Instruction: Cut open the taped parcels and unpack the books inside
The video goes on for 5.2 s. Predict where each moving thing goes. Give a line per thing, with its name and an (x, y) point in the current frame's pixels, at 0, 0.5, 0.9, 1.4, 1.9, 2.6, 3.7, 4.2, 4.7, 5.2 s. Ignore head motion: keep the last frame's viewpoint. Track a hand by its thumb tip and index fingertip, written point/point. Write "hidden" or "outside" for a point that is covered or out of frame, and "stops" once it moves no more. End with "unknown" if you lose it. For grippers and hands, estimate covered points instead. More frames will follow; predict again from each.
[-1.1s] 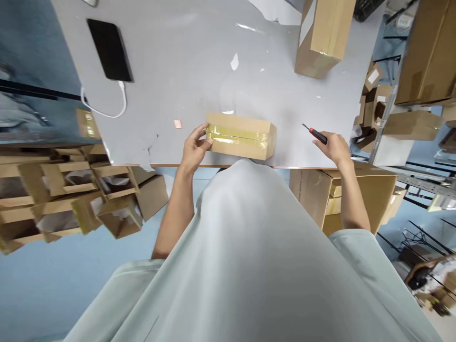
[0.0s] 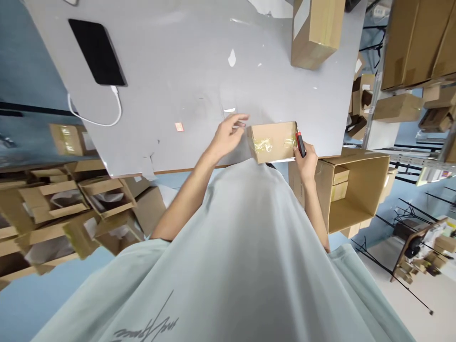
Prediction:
red and black utility knife: (301, 143) (266, 159) (261, 158) (260, 161) (260, 162) hidden (305, 138) (312, 147) (301, 148) (300, 150)
left hand: (244, 128)/(249, 118) (255, 134)/(257, 127) (255, 131)/(258, 127) (257, 134)/(259, 129) (256, 134)/(259, 130) (255, 136)/(245, 128) (288, 138)/(282, 121) (296, 137)/(288, 122) (299, 138)/(292, 123) (299, 140)/(295, 128)
right hand: (297, 146)/(297, 142) (263, 163)/(266, 150) (260, 164)/(267, 149) (263, 172)/(267, 159) (263, 176)/(264, 164) unknown

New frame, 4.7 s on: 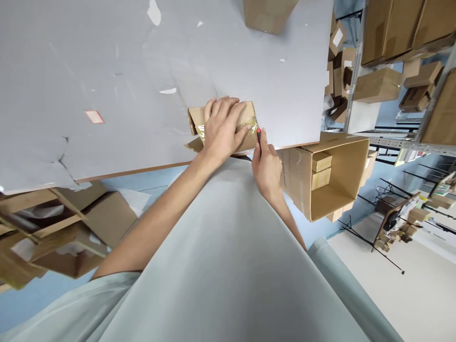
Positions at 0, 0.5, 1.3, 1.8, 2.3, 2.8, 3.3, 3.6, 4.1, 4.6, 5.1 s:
small taped cardboard box: (224, 127) (221, 132) (231, 132) (231, 129) (219, 119) (207, 116) (217, 121) (214, 125) (208, 115) (213, 119) (213, 117)
red and black utility knife: (259, 139) (260, 141) (284, 139) (279, 128) stops
left hand: (257, 127)/(249, 107) (258, 128)/(254, 112) (216, 137)/(191, 110) (200, 140)/(187, 130) (181, 134)/(166, 124) (219, 144)/(202, 117) (201, 141)/(206, 124) (204, 151)/(212, 151) (212, 152)/(216, 149) (215, 147)/(214, 133) (176, 139)/(170, 127)
right hand: (256, 144)/(263, 128) (260, 149)/(264, 133) (279, 141)/(284, 135) (274, 138)/(279, 129) (227, 132)/(220, 120) (238, 122)/(237, 118) (241, 113)/(233, 103) (236, 120)/(224, 107) (228, 75)/(224, 61) (228, 124)/(227, 124) (257, 138)/(254, 130)

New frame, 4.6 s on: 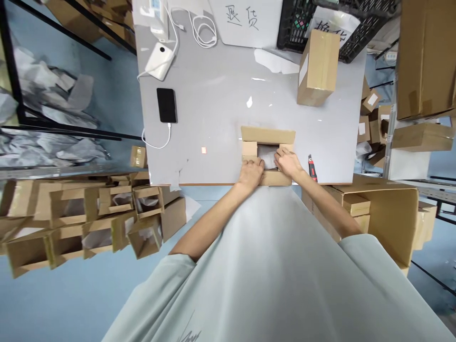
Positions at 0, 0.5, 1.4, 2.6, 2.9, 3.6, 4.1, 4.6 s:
black crossword book: hidden (253, 156) (264, 157) hidden (269, 159) (268, 165) (255, 178) (233, 173)
white wrapping paper: (267, 157) (267, 157) (270, 151) (271, 152) (283, 155) (285, 146) (269, 157) (275, 173)
left hand: (262, 174)/(264, 165) (242, 166)/(240, 159) (259, 159)/(259, 147) unknown
right hand: (274, 160)/(274, 159) (293, 171)/(292, 165) (277, 149)/(274, 150) (278, 159)/(275, 162) (288, 156)/(283, 156) (294, 148)/(289, 149) (273, 166)/(269, 161) (278, 159)/(276, 158)

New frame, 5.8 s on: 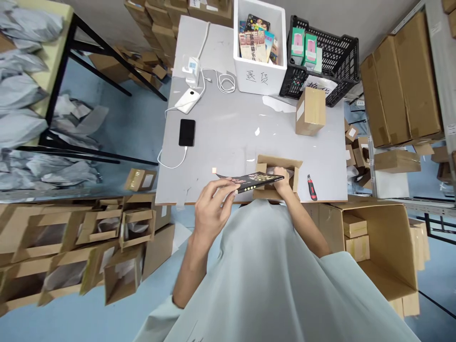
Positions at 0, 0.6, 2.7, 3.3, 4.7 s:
black crossword book: (251, 181) (256, 182) (279, 172) (274, 173) (229, 171)
left hand: (231, 191)/(240, 187) (243, 200)/(255, 199) (290, 188)/(282, 169) (272, 189)/(264, 171) (208, 170)/(207, 167)
right hand: (276, 176)/(274, 176) (277, 196)/(280, 175) (286, 168)/(270, 168) (282, 169)/(267, 169) (241, 164)/(236, 166)

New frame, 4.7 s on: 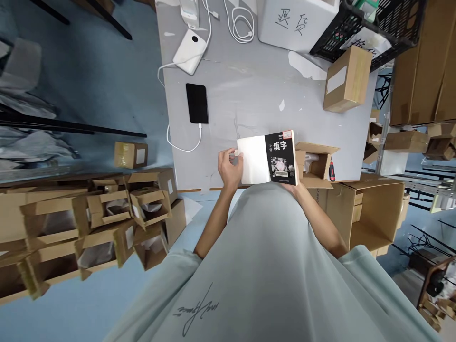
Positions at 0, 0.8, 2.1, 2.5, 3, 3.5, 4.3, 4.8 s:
black crossword book: (269, 159) (285, 163) (309, 163) (313, 164) (318, 166) (323, 169) (315, 166) (327, 167)
small pink sticker: (236, 153) (238, 156) (304, 155) (311, 159) (325, 169) (320, 164) (314, 157) (325, 157)
left hand: (238, 154)/(235, 150) (240, 158)/(239, 156) (308, 157)/(304, 161) (316, 159)/(312, 161) (328, 169)/(324, 171) (312, 165)/(309, 153) (321, 159)/(313, 148) (332, 173)/(315, 163)
right hand: (284, 151)/(275, 152) (304, 163)/(293, 162) (325, 157)/(309, 159) (330, 158)/(317, 160) (337, 160)/(323, 163) (345, 165)/(326, 163) (340, 162)/(312, 158) (336, 164)/(321, 153)

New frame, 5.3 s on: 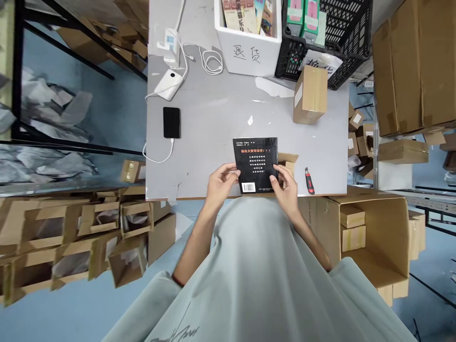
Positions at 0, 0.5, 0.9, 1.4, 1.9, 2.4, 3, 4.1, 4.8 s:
black crossword book: (256, 165) (251, 167) (250, 160) (248, 161) (258, 166) (264, 166) (263, 165) (262, 168) (243, 156)
left hand: (243, 170)/(240, 167) (247, 173)/(239, 170) (242, 172)/(234, 168) (243, 174)/(232, 170) (249, 175)/(237, 162) (243, 175)/(241, 172) (244, 178)/(238, 174) (247, 176)/(240, 167) (260, 182)/(259, 173)
right hand: (272, 175)/(271, 166) (261, 178)/(263, 164) (252, 187)/(250, 171) (246, 194)/(246, 170) (265, 177)/(265, 175) (278, 177)/(274, 176) (276, 179)/(272, 177) (271, 176)/(272, 175) (259, 184)/(257, 159)

